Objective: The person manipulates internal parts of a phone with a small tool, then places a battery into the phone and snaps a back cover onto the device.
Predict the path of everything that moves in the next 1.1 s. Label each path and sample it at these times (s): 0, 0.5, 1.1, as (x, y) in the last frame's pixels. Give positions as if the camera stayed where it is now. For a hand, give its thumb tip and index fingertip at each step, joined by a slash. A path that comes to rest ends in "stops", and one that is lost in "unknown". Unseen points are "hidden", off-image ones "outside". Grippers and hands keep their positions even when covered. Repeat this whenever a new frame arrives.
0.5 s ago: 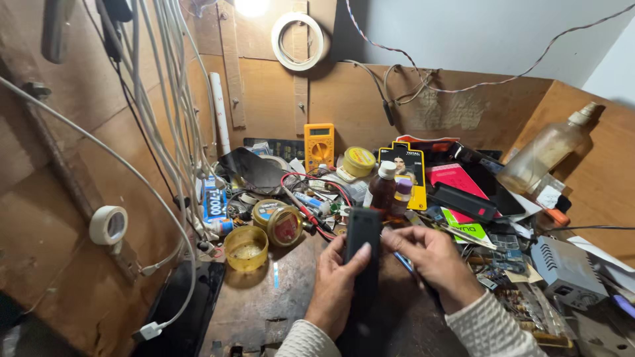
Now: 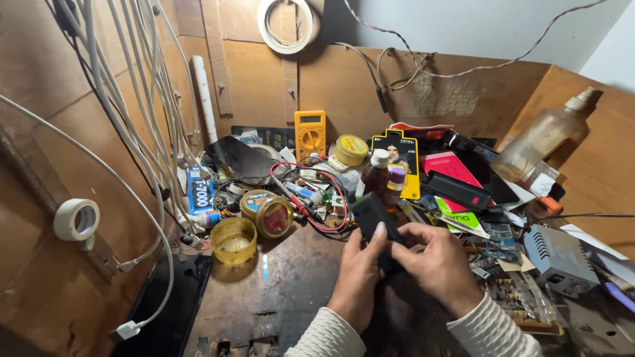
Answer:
black keypad mobile phone: (378, 230) (384, 251) (385, 235)
left hand: (379, 226)/(387, 228) (358, 218)/(390, 220) (343, 220)/(383, 208)
right hand: (389, 245)/(387, 239) (399, 186)/(394, 207) (383, 246)/(389, 215)

